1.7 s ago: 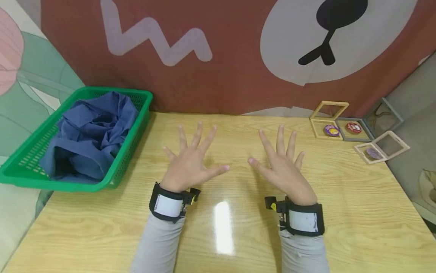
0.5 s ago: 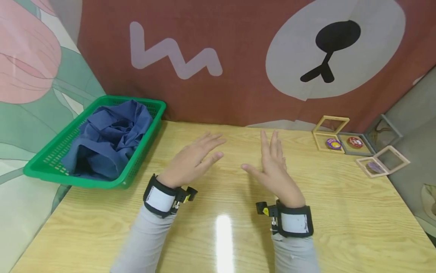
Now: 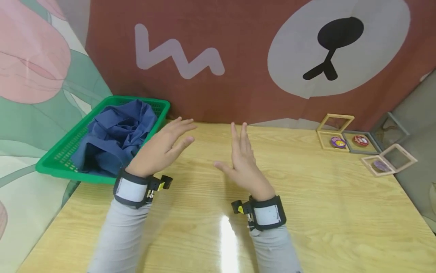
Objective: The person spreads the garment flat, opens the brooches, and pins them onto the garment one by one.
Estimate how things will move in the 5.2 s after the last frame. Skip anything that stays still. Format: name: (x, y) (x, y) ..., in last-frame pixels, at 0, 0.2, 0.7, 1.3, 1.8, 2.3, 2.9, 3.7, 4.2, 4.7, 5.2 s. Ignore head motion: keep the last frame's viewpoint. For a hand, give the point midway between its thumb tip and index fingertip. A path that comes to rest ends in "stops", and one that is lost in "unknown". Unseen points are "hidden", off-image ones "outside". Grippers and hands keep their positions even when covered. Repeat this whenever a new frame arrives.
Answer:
blue button-up shirt: (114, 136) (114, 136) (114, 136) (114, 136) (114, 136) (114, 136) (114, 136) (131, 130) (128, 132) (125, 132) (121, 132)
left hand: (198, 132) (185, 125) (163, 123) (128, 118) (115, 114) (115, 116) (118, 122) (128, 136) (126, 138) unknown
right hand: (225, 141) (214, 140) (191, 141) (156, 150) (140, 157) (133, 169) (135, 178) (138, 179) (139, 177) (138, 178) (144, 156)

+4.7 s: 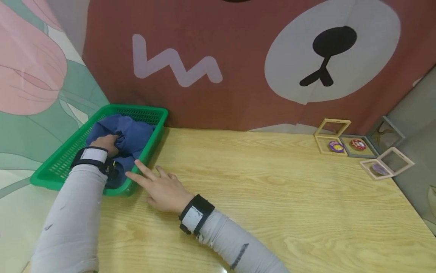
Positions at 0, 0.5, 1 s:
right hand: (136, 187) (143, 164) (152, 135)

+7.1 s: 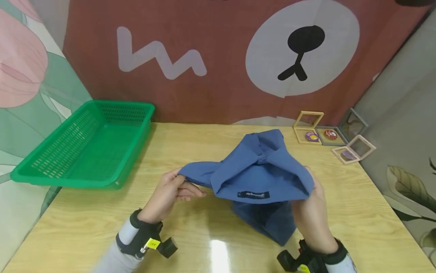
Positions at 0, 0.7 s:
blue button-up shirt: (260, 178) (243, 117)
left hand: (194, 173) (180, 75)
right hand: (299, 170) (302, 54)

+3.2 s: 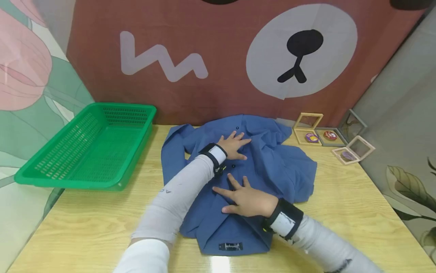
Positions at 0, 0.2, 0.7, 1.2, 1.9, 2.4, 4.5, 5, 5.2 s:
blue button-up shirt: (238, 173) (238, 174) (237, 175) (237, 175) (231, 173) (229, 174) (235, 176) stops
right hand: (219, 200) (218, 205) (218, 208) (219, 208) (226, 209) (233, 209) (265, 202) (270, 198) (271, 195)

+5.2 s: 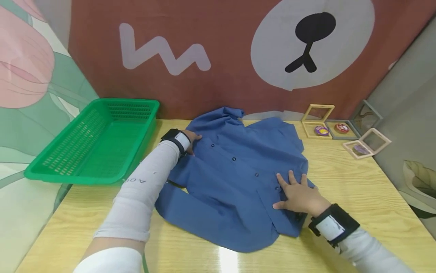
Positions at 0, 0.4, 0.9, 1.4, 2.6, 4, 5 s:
blue button-up shirt: (238, 168) (238, 167) (237, 167) (237, 165) (237, 165) (238, 170) (250, 178)
left hand: (200, 145) (196, 151) (196, 155) (196, 159) (194, 147) (195, 182) (227, 211)
right hand: (277, 191) (280, 185) (283, 176) (283, 166) (286, 159) (276, 151) (279, 134)

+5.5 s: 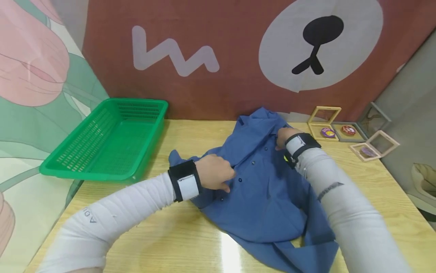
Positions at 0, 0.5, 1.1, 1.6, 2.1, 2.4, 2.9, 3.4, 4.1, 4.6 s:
left hand: (229, 188) (237, 201) (245, 214) (260, 218) unknown
right hand: (281, 143) (269, 139) (258, 141) (252, 143) (245, 144) (243, 144) (256, 137) (244, 145) (242, 143) (246, 142)

